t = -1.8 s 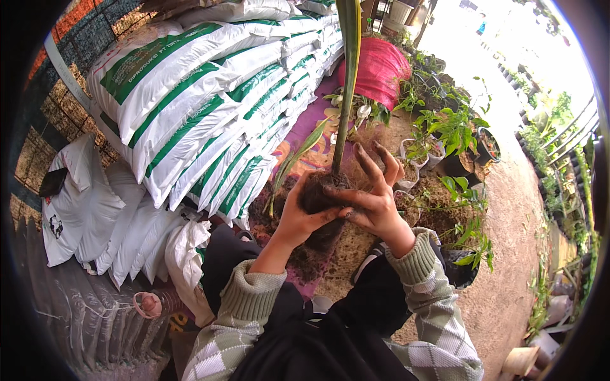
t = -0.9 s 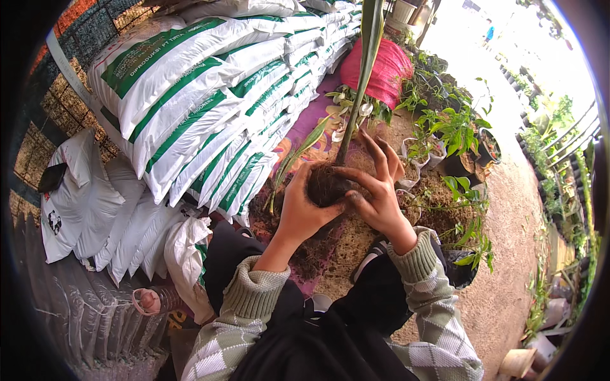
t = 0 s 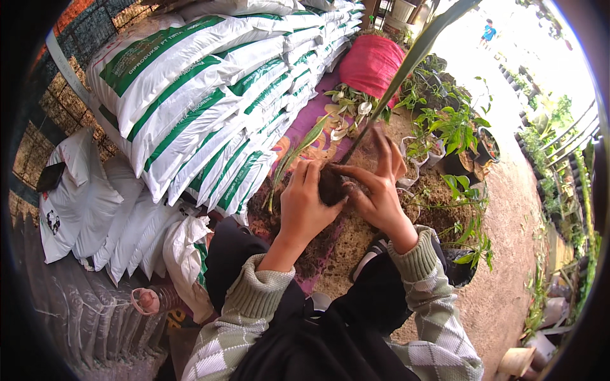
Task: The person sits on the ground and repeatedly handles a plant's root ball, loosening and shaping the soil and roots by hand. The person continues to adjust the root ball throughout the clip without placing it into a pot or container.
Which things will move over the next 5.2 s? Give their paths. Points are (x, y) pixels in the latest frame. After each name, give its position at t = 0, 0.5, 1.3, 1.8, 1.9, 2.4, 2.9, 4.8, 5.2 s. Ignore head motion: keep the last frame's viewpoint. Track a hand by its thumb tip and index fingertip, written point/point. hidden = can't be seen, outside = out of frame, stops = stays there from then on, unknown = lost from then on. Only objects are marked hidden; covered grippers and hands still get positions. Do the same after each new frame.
long-leafed plant with root ball: (332, 183) (337, 180) (333, 180) (333, 185) (332, 187) (327, 184) (317, 183) (246, 194) (239, 194)
left hand: (341, 195)/(325, 161) (344, 194)/(324, 160) (349, 196)/(324, 161) (345, 199)/(321, 165) (344, 200)/(321, 165) (339, 196)/(314, 164) (329, 192)/(309, 167) (259, 194)/(238, 182) (252, 197)/(227, 181)
right hand: (342, 189)/(340, 167) (341, 196)/(339, 171) (347, 207)/(341, 186) (352, 185)/(351, 173) (355, 178)/(354, 170) (411, 138)/(409, 131) (402, 153)/(408, 148) (324, 212)/(316, 202) (294, 236)/(295, 215)

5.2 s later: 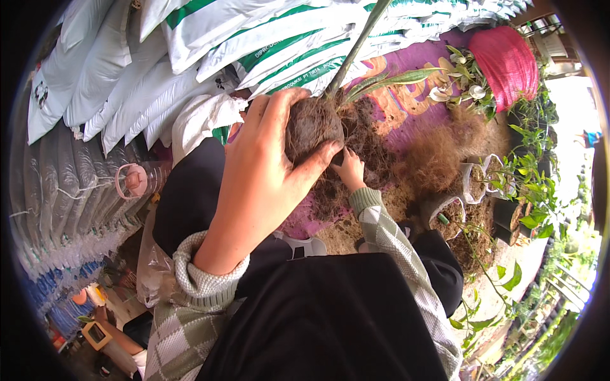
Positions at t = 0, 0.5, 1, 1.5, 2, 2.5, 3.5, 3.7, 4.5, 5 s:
long-leafed plant with root ball: (314, 129) (330, 125) (331, 128) (321, 126) (311, 128) (324, 135) (317, 153) (326, 153) (466, 203) (461, 161)
dark clump of soil: hidden hidden hidden hidden hidden hidden hidden (374, 115) (521, 198) (509, 188)
left hand: (333, 144)/(304, 95) (342, 145)/(318, 89) (340, 147)/(320, 94) (337, 146)/(312, 96) (321, 149)/(298, 93) (337, 150)/(311, 107) (331, 172)/(308, 117) (342, 172)/(317, 119) (492, 172)/(496, 184) (479, 125)/(480, 136)
right hand: (332, 166)/(346, 145) (333, 165)/(345, 150) (339, 162)/(347, 148) (361, 154)/(365, 140) (364, 147)/(373, 139) (374, 134)/(375, 126) (356, 135)/(364, 128) (374, 118)/(381, 112) (525, 206)/(533, 195) (505, 197)/(518, 195)

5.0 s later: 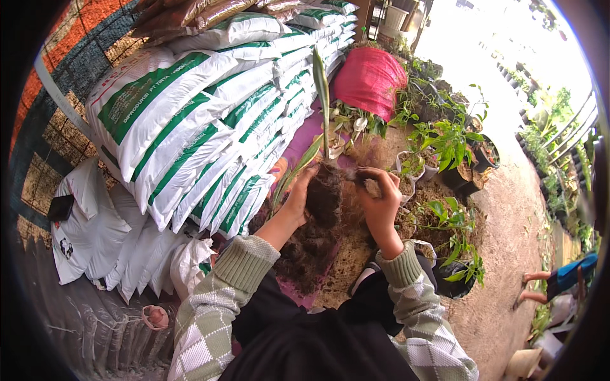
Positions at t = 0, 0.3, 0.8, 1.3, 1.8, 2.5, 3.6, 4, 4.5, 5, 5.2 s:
long-leafed plant with root ball: (325, 190) (309, 174) (308, 167) (313, 168) (311, 172) (310, 174) (299, 177) (298, 177) (298, 181) (298, 174) (302, 177)
dark clump of soil: (355, 176) (309, 191) hidden hidden hidden hidden hidden hidden hidden hidden hidden
left hand: (314, 166)/(329, 167) (304, 164)/(311, 155) (312, 174)/(309, 150) (310, 186)/(303, 145) (306, 177)/(306, 151) (311, 172)/(308, 155) (292, 169)/(303, 166) (286, 167)/(303, 163) (288, 170)/(302, 165) (288, 165)/(305, 163) (292, 163)/(311, 160)
right hand: (360, 183)/(363, 174) (324, 199)/(320, 188) (334, 190)/(325, 177) (341, 190)/(331, 176) (337, 193)/(322, 175) (342, 189)/(328, 175) (328, 189)/(312, 172) (313, 193)/(312, 169) (310, 201)/(311, 174) (310, 191)/(312, 169) (314, 194)/(320, 163)

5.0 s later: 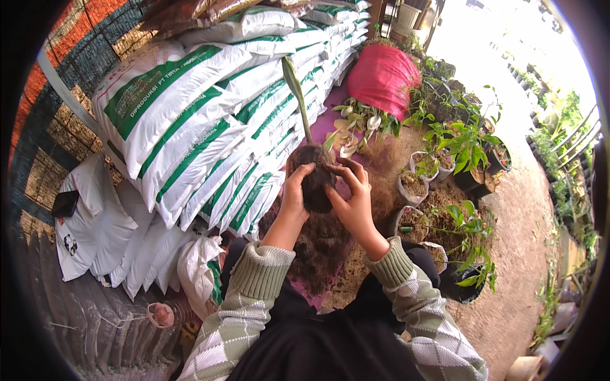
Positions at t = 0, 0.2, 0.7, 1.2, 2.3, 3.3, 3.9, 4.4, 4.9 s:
long-leafed plant with root ball: (313, 173) (317, 177) (327, 179) (323, 182) (315, 179) (319, 188) (331, 181) (337, 183) (325, 184)
left hand: (302, 163)/(319, 161) (307, 162)/(326, 159) (309, 161)/(333, 158) (304, 165)/(329, 165) (305, 185)/(299, 149) (285, 165)/(322, 158) (342, 199)/(325, 151) (346, 198)/(330, 150) (322, 187)/(325, 159)
right hand: (325, 192)/(328, 168) (329, 194)/(336, 163) (333, 198)/(338, 172) (333, 202)/(335, 175) (336, 193)/(335, 168) (333, 206)/(336, 181) (337, 214)/(363, 155) (353, 213)/(371, 153) (342, 207)/(358, 156)

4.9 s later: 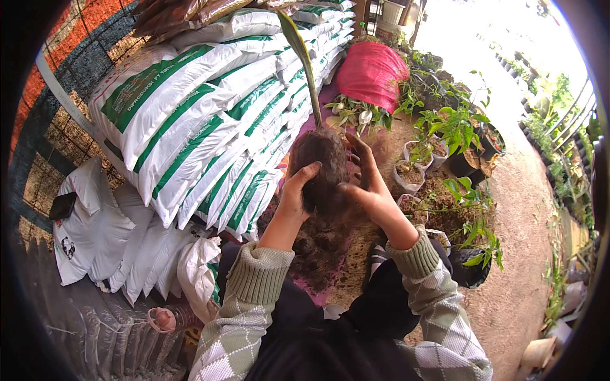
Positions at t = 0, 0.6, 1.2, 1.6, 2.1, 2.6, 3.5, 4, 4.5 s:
long-leafed plant with root ball: (319, 166) (331, 163) (335, 156) (334, 160) (337, 158) (327, 157) (332, 161) (318, 164) (303, 147)
left hand: (316, 168)/(318, 143) (333, 178)/(319, 138) (337, 158)/(316, 135) (330, 153)/(328, 136) (347, 157)/(337, 136) (333, 154)/(330, 140) (319, 150)/(337, 147) (293, 152)/(325, 142) (282, 128)/(305, 120)
right hand: (338, 186)/(349, 135) (343, 187)/(352, 140) (342, 195)/(362, 145) (335, 199)/(362, 148) (347, 190)/(364, 150) (341, 207)/(343, 182) (341, 209)/(333, 199) (324, 219)/(326, 182) (368, 195)/(384, 162)

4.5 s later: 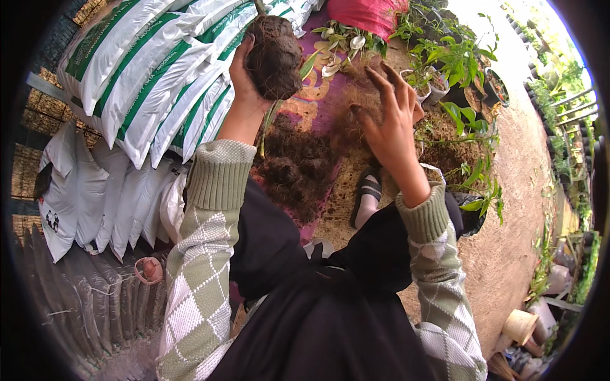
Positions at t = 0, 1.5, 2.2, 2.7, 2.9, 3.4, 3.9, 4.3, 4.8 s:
long-leafed plant with root ball: (274, 57) (285, 58) (257, 51) (262, 54) (269, 54) (266, 53) (256, 61) (256, 70) (272, 62)
left hand: (246, 37)/(276, 29) (274, 36)/(283, 28) (250, 37)/(260, 31) (253, 28)/(261, 22) (259, 31)/(274, 27) (256, 27)/(267, 23) (246, 30)/(261, 24) (238, 49)/(257, 45) (257, 37)/(279, 36)
right hand: (352, 108)/(370, 70) (326, 180)/(330, 167) (321, 169)/(325, 162) (316, 186)/(320, 179) (321, 171)/(329, 167) (316, 181)/(317, 162) (318, 180)/(320, 170) (322, 176)/(324, 173) (306, 163)/(306, 153)

